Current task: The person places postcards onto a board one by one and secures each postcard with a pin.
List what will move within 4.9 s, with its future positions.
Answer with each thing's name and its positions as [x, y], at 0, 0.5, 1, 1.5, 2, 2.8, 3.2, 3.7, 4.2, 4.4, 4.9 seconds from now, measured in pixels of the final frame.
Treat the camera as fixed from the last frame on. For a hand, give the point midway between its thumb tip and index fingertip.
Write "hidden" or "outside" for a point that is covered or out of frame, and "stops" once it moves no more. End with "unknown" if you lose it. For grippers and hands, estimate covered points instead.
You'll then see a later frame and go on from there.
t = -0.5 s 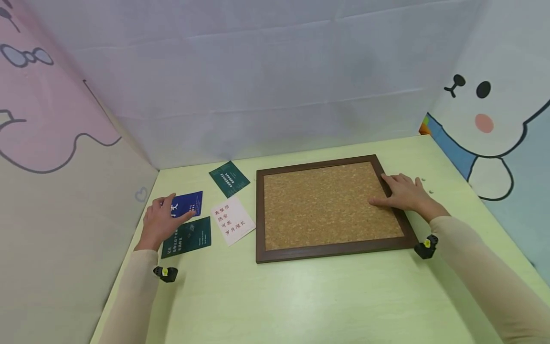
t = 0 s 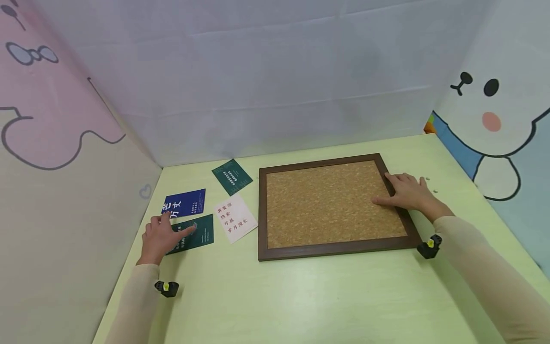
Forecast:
large dark green postcard: [192, 234] [192, 234] [192, 234] [190, 233] [192, 234] [189, 233] [183, 227] [184, 221] [184, 215] [184, 215] [192, 206]
left hand: [178, 221] [173, 243] [174, 248] [171, 246] [169, 247] [164, 251] [162, 249] [163, 241] [158, 231] [158, 230] [168, 220]

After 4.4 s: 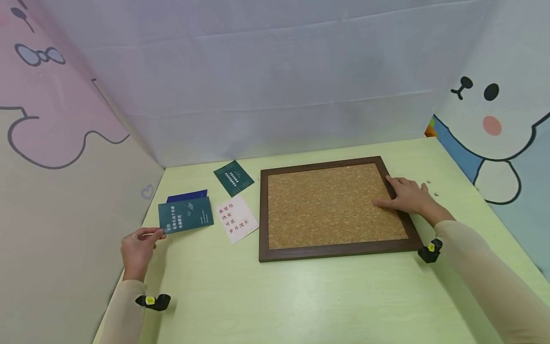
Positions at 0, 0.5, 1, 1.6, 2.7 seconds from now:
large dark green postcard: [187, 215] [194, 206] [210, 196] [233, 180] [275, 166]
left hand: [160, 230] [170, 220] [186, 210] [209, 193] [251, 177]

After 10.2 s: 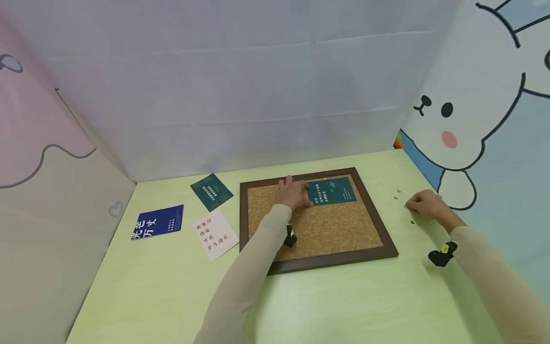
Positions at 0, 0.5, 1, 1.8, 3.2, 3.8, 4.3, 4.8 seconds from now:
small metal pin: [406, 205] [405, 206] [401, 204] [401, 206] [395, 192] [371, 181] [353, 176] [347, 177]
right hand: [407, 206] [407, 205] [405, 207] [404, 209] [394, 190] [372, 181] [354, 176] [349, 177]

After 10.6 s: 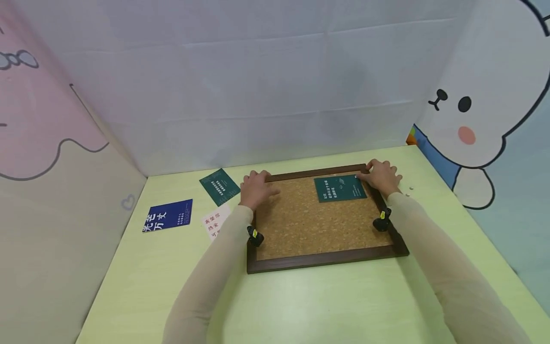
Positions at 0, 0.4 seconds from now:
left hand: [273, 183] [223, 186]

